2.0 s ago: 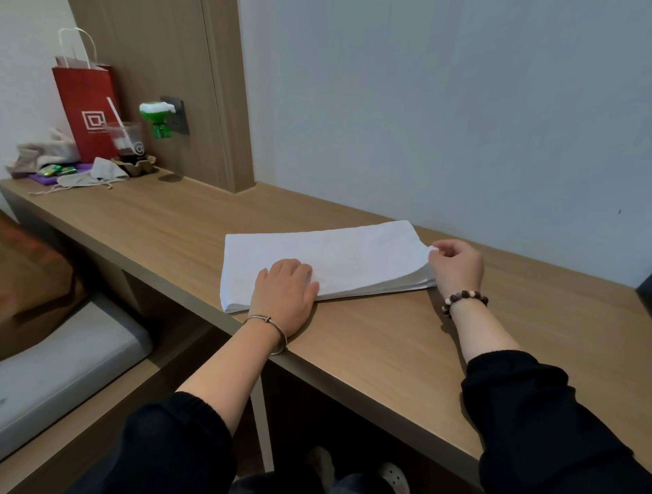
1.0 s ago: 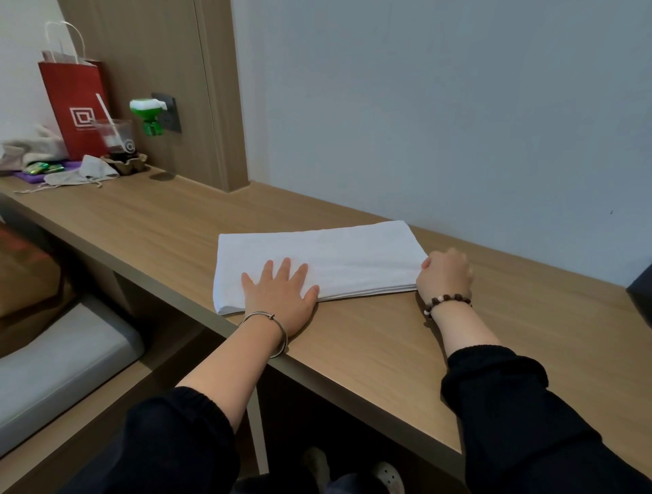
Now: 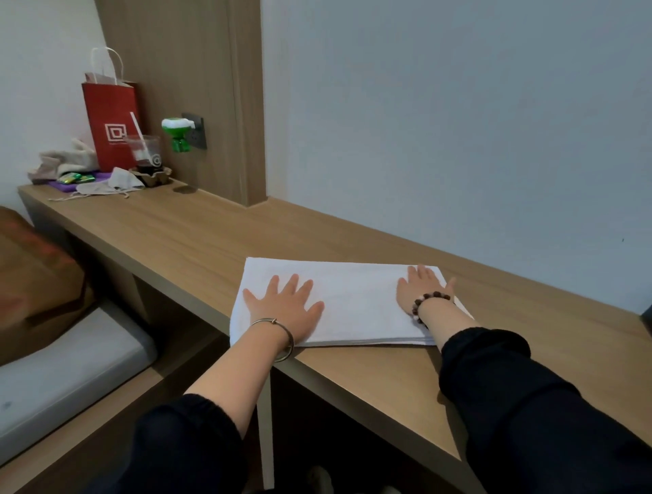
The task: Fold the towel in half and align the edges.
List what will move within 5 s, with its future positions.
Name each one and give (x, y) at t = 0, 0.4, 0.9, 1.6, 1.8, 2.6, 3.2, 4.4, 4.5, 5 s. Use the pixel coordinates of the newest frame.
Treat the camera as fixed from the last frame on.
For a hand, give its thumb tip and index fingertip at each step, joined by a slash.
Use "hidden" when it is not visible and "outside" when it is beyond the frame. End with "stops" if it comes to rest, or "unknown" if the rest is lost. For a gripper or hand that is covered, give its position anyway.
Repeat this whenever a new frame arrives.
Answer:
white towel: (348, 303) (348, 309) (330, 316) (326, 320) (327, 320) (340, 307) (344, 309) (199, 84) (101, 75) outside
left hand: (317, 300)/(309, 278) (204, 301)/(219, 304) (238, 338)/(243, 337) (239, 337)/(242, 343) (239, 331)/(242, 338) (272, 280)/(272, 259) (297, 286)/(284, 266) (159, 207)/(145, 207) (77, 205)/(68, 210) outside
right hand: (404, 278)/(413, 265) (273, 305)/(272, 290) (240, 333)/(242, 330) (240, 341)/(242, 337) (247, 322)/(243, 326) (314, 286)/(320, 268) (394, 281)/(403, 267) (287, 183)/(287, 193) (231, 172)/(229, 187) outside

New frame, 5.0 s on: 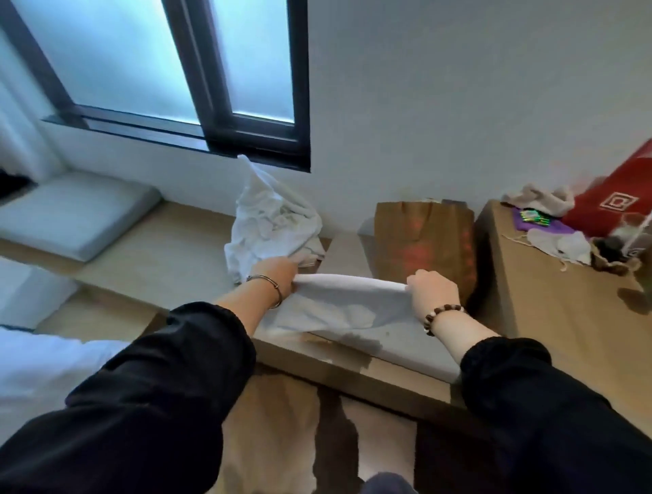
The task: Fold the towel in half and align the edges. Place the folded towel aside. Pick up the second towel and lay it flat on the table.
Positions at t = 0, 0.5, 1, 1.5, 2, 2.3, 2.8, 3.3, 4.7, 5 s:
white towel: (346, 304) (273, 255) (227, 225) (162, 230) (169, 255) (174, 251) (173, 223) (173, 223) hidden hidden
white towel: (273, 204) (273, 204) (273, 204) (273, 204) (273, 204) (273, 204) (273, 204) (273, 204) (264, 128) (273, 126)
left hand: (290, 281)/(289, 278) (207, 275)/(209, 276) (179, 251)/(177, 252) (149, 231)/(145, 232) (191, 289)/(195, 275) (197, 279)/(196, 266) (206, 259)/(209, 249) (243, 201)/(241, 184) (238, 92)/(237, 93) (245, 78)/(243, 81)
right hand: (421, 283)/(412, 284) (332, 251)/(332, 253) (285, 244)/(290, 244) (228, 257)/(239, 265) (193, 295)/(210, 285) (195, 293)/(212, 275) (206, 261)/(220, 253) (256, 208)/(279, 197) (251, 102)/(246, 100) (252, 88)/(250, 95)

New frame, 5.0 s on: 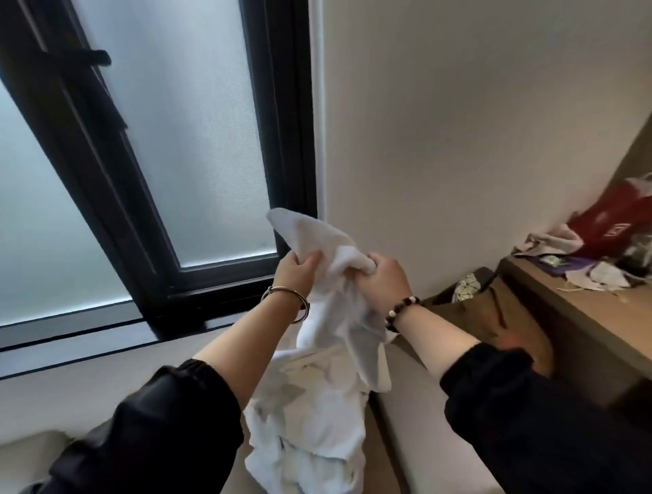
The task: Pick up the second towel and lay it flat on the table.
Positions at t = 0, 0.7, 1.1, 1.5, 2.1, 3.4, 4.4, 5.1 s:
white towel: (341, 290) outside outside outside outside outside outside outside
left hand: (319, 253)/(319, 257) outside outside outside outside outside outside outside
right hand: (351, 266)/(358, 279) outside outside outside unknown

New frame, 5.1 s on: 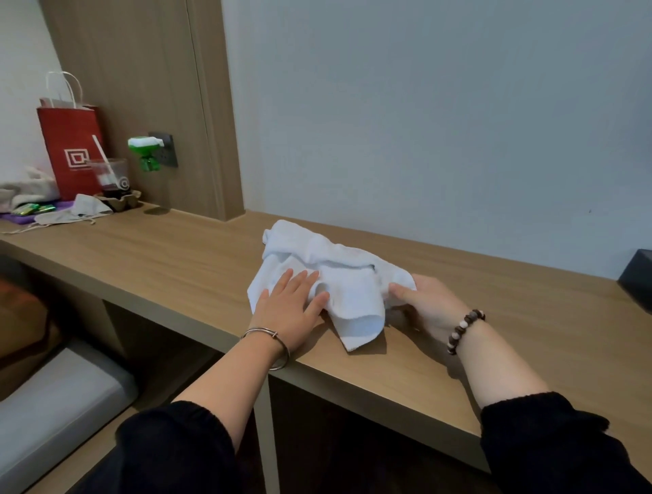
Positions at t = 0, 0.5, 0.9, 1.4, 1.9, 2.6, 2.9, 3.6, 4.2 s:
white towel: (328, 280) (354, 286) (364, 279) (381, 277) (393, 281) (398, 279) (402, 279) (327, 281) (355, 309)
left hand: (321, 290)/(317, 269) (318, 290)/(314, 269) (329, 302)/(321, 276) (323, 300)/(311, 274) (318, 313)/(306, 273) (327, 263)/(301, 242) (334, 283)/(328, 287) (284, 274)/(292, 276) (291, 257)/(289, 265)
right hand: (386, 286)/(378, 284) (451, 247)/(466, 237) (434, 308)/(434, 285) (373, 296)/(364, 279) (382, 296)/(386, 281) (431, 259)/(417, 295) (436, 258)/(423, 299) (403, 299)/(400, 274) (408, 276)/(404, 299)

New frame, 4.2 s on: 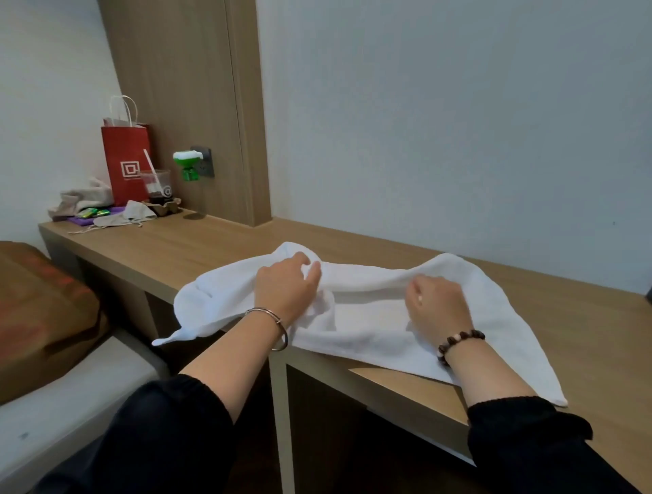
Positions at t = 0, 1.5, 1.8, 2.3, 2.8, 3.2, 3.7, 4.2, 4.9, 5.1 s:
white towel: (367, 309) (390, 310) (392, 311) (387, 308) (398, 300) (388, 296) (376, 303) (373, 302) (352, 301) (353, 300)
left hand: (310, 259)/(308, 266) (360, 295)/(356, 274) (361, 296)/(359, 276) (365, 289)/(356, 269) (309, 281)/(298, 295) (278, 284)/(279, 278) (248, 278)/(236, 299) (279, 278)/(263, 260) (261, 266)/(243, 248) (264, 270)/(260, 251)
right hand: (417, 280)/(414, 302) (478, 285)/(496, 278) (477, 281)/(485, 273) (397, 274)/(402, 265) (418, 275)/(429, 264) (355, 286)/(364, 271) (363, 283)/(375, 277) (348, 279)/(362, 280) (286, 256)/(303, 263) (297, 271)/(291, 283)

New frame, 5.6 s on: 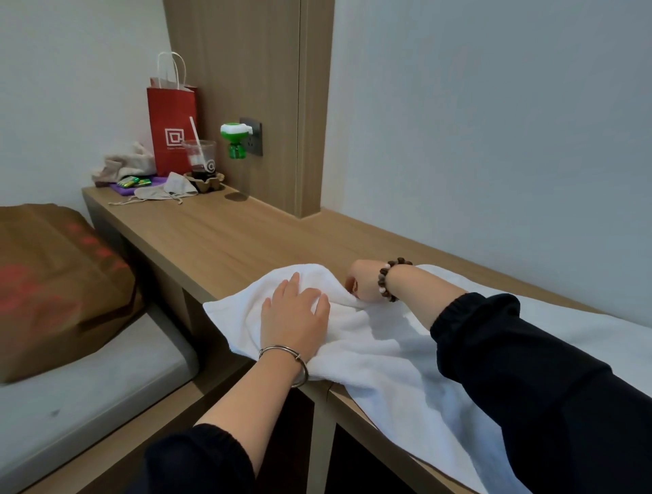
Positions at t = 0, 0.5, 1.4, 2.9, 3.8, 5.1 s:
white towel: (423, 351) (421, 338) (405, 323) (429, 343) (452, 370) (449, 369)
left hand: (320, 293)/(319, 288) (320, 293)/(301, 254) (328, 298)/(310, 271) (221, 305)/(223, 308) (422, 354)/(400, 376) (431, 333)/(417, 305)
right hand: (357, 293)/(354, 294) (358, 258)/(374, 267) (354, 220)/(367, 188) (366, 337)/(373, 307) (498, 341)/(493, 357) (488, 340)/(494, 316)

